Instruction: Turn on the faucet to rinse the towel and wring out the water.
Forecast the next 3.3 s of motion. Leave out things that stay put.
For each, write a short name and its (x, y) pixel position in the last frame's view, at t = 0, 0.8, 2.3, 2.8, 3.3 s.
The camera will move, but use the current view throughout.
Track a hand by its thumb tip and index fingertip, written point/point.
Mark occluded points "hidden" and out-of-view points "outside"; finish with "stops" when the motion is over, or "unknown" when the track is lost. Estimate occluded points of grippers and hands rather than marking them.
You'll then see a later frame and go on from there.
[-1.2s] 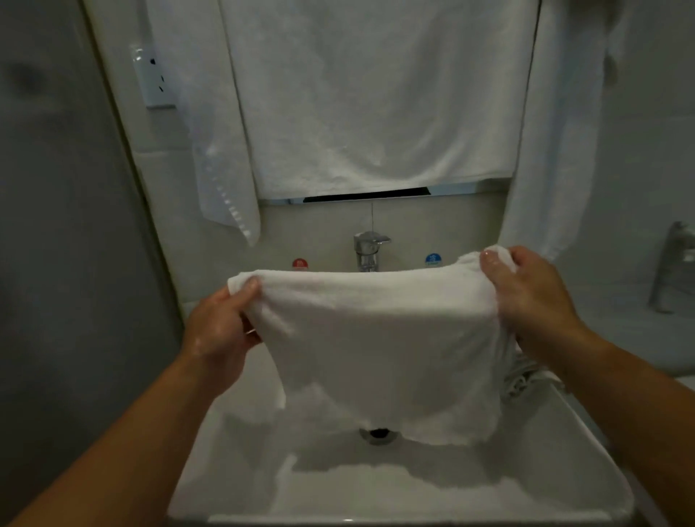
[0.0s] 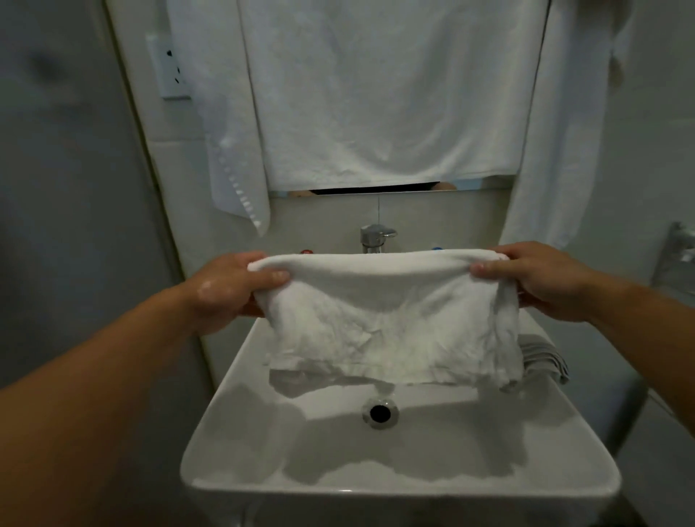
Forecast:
small white towel: (389, 317) (411, 326) (429, 338) (530, 396) (521, 325)
left hand: (289, 277)/(295, 279) (409, 342)/(412, 323) (406, 276)/(395, 294) (489, 383)/(473, 307) (516, 311)/(491, 294)
right hand: (469, 277)/(471, 280) (379, 340)/(389, 312) (475, 256)/(455, 287) (549, 369)/(541, 362) (537, 308)/(538, 291)

